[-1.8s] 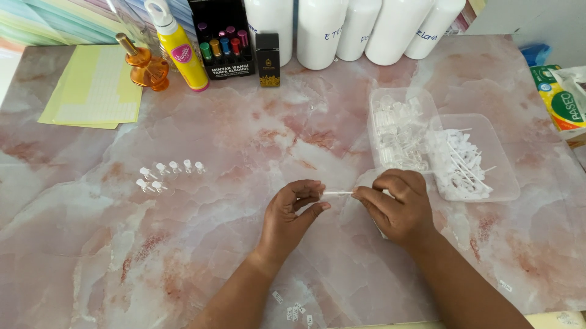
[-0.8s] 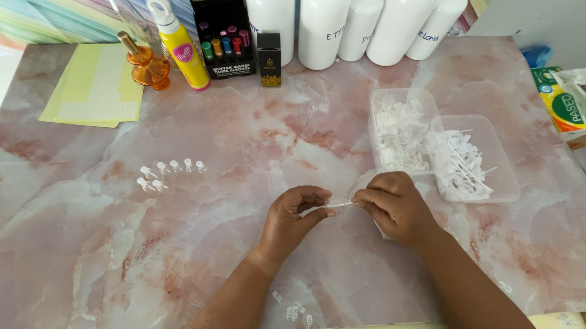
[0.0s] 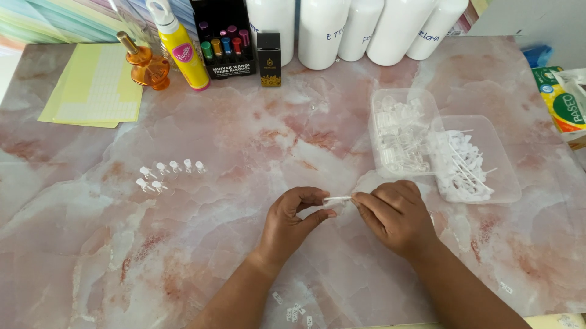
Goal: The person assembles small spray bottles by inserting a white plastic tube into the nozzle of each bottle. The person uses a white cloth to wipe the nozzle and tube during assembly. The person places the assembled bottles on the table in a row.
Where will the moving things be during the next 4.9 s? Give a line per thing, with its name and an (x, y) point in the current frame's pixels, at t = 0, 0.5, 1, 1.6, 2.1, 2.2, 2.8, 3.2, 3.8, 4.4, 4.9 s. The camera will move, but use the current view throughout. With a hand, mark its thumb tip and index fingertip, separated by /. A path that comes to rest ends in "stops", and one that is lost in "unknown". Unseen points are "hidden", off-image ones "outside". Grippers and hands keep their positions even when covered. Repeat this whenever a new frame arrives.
white cotton swab stick: (345, 198) (347, 207) (349, 203) (352, 195) (351, 198) (353, 197) (355, 199) (356, 199) (358, 194) (358, 196) (362, 194)
left hand: (333, 211)/(324, 194) (335, 212)/(330, 197) (336, 212)/(334, 200) (330, 207)/(329, 192) (334, 211)/(328, 187) (335, 213)/(330, 192) (336, 211)/(334, 197) (334, 206)/(340, 197) (339, 213)/(339, 193) (341, 214)/(340, 200) (342, 214)/(341, 198)
right hand: (361, 197)/(356, 197) (360, 201)/(354, 203) (360, 197)/(354, 201) (363, 187)/(358, 190) (358, 192)/(357, 193) (362, 190)/(360, 193) (364, 190)/(356, 199) (362, 195)/(356, 196) (370, 188)/(364, 191) (368, 189)/(360, 194) (373, 181)/(364, 188)

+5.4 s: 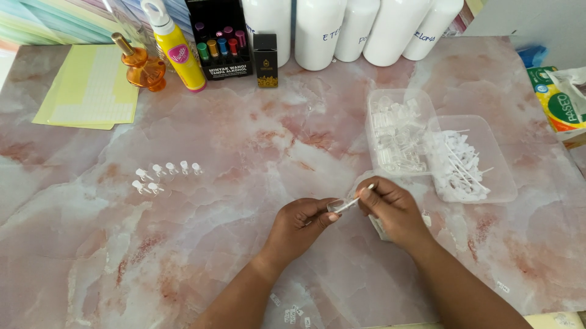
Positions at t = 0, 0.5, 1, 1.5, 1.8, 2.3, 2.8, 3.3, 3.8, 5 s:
small clear glass vial: (337, 207) (334, 206) (323, 209) (329, 203) (328, 206) (331, 209) (327, 210) (323, 211) (324, 211) (326, 202)
white cotton swab stick: (355, 199) (353, 198) (344, 204) (349, 198) (353, 197) (347, 203) (343, 206) (338, 210) (349, 200) (361, 191)
left hand: (337, 214)/(336, 200) (334, 213)/(328, 188) (337, 218)/(333, 202) (328, 203)/(328, 191) (329, 206)/(328, 195) (340, 220)/(335, 197) (324, 198)/(328, 227) (314, 195)/(320, 229) (318, 197)/(322, 228) (329, 207)/(324, 196)
right hand: (362, 189)/(354, 197) (361, 189)/(353, 196) (351, 197)/(345, 196) (354, 194)/(350, 194) (361, 189)/(355, 192) (356, 198)/(349, 202) (350, 196)/(343, 199) (347, 205)/(342, 205) (360, 192)/(356, 194) (372, 187)/(365, 189)

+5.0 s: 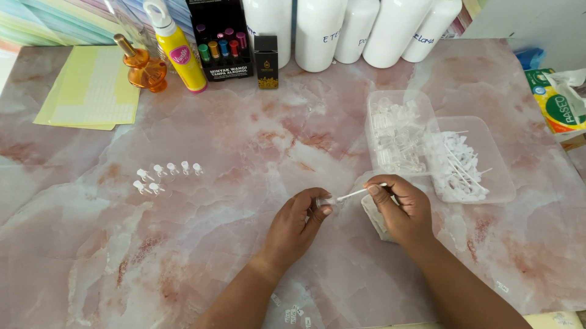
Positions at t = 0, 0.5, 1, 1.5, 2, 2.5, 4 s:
small clear glass vial: (327, 202) (325, 202) (326, 206) (330, 203) (331, 205) (334, 209) (320, 190)
white cotton swab stick: (362, 191) (361, 194) (357, 200) (347, 201) (348, 203) (347, 206) (340, 189)
left hand: (330, 207)/(325, 196) (328, 202)/(325, 194) (324, 204)/(332, 206) (335, 209)/(332, 193) (335, 212)/(329, 195) (338, 212)/(332, 195) (323, 201)/(317, 180)
right hand: (373, 188)/(366, 190) (374, 190)/(365, 193) (368, 194)/(363, 194) (355, 193)/(352, 200) (356, 199)/(353, 197) (350, 200)/(345, 202) (365, 191)/(371, 187)

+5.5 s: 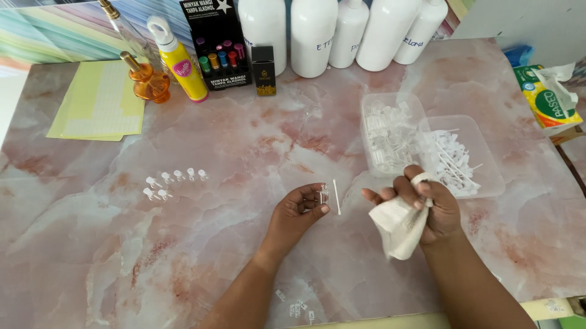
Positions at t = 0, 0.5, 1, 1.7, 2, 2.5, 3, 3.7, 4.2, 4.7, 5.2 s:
small clear glass vial: (324, 196) (324, 197) (327, 198) (323, 198) (317, 198) (317, 199) (330, 201) (336, 214) (326, 208) (328, 197) (333, 203)
white cloth: (399, 226) (340, 199) (343, 195) (339, 205) (337, 206) (334, 205) (343, 205) (347, 208) (351, 209) (344, 200) (345, 207)
left hand: (328, 207)/(322, 187) (330, 210)/(323, 188) (334, 211)/(332, 186) (323, 205)/(326, 187) (319, 201)/(321, 184) (319, 202)/(316, 183) (330, 210)/(312, 177) (336, 217)/(316, 179) (319, 204)/(318, 185) (322, 202)/(319, 181) (328, 209)/(319, 181)
right hand: (419, 185)/(427, 194) (350, 209)/(334, 204) (351, 205)/(337, 197) (342, 210)/(328, 212) (337, 211)/(325, 208) (338, 215)/(323, 207) (348, 213)/(334, 204) (354, 206)/(338, 206) (358, 206)/(346, 207) (349, 203)/(336, 197) (348, 203)/(338, 191)

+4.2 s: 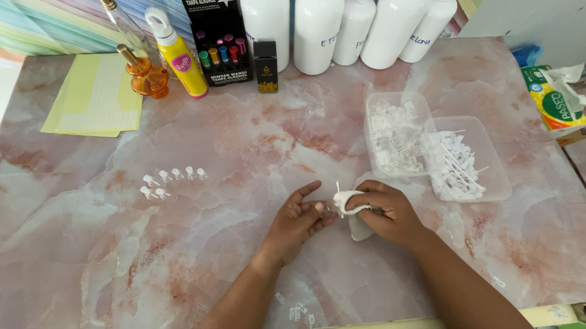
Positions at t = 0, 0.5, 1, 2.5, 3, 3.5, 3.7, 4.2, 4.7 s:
small clear glass vial: (328, 209) (330, 198) (335, 205) (322, 201) (319, 197) (329, 200) (325, 192) (332, 202) (331, 202)
white cloth: (353, 210) (347, 201) (348, 208) (356, 237) (354, 231) (346, 206) (338, 207) (349, 217) (350, 221)
left hand: (321, 205)/(320, 185) (324, 203)/(321, 181) (331, 210)/(322, 181) (329, 206)/(328, 190) (325, 202)/(323, 186) (334, 211)/(311, 173) (327, 202)/(314, 171) (327, 208)/(321, 177) (334, 213)/(328, 188)
right hand: (361, 207)/(349, 209) (352, 205)/(339, 198) (351, 205)/(341, 193) (344, 208)/(336, 206) (348, 205)/(341, 200) (352, 207)/(341, 189) (345, 215)/(328, 204) (351, 211)/(342, 203) (350, 205)/(341, 196)

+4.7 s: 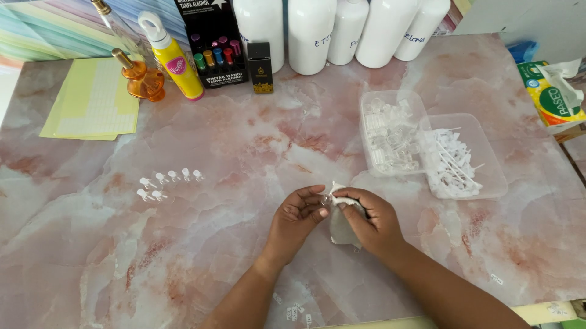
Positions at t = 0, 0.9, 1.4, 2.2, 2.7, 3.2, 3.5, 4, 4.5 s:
small clear glass vial: (326, 201) (329, 209) (323, 202) (321, 202) (324, 205) (315, 195) (319, 196) (326, 202) (313, 201)
white cloth: (344, 219) (347, 224) (342, 214) (347, 234) (350, 230) (336, 210) (337, 208) (342, 201) (348, 212)
left hand: (329, 212)/(323, 188) (327, 216)/(314, 183) (324, 210)/(321, 193) (325, 205)/(325, 191) (328, 209)/(329, 195) (314, 199)/(315, 185) (325, 207)/(318, 181) (329, 209)/(316, 177) (323, 209)/(317, 184)
right hand: (344, 203)/(336, 195) (339, 203)/(327, 196) (336, 206)/(328, 189) (330, 206)/(331, 203) (333, 201)/(332, 195) (332, 213)/(327, 193) (339, 209)/(327, 190) (355, 207)/(330, 191) (348, 198)/(333, 182)

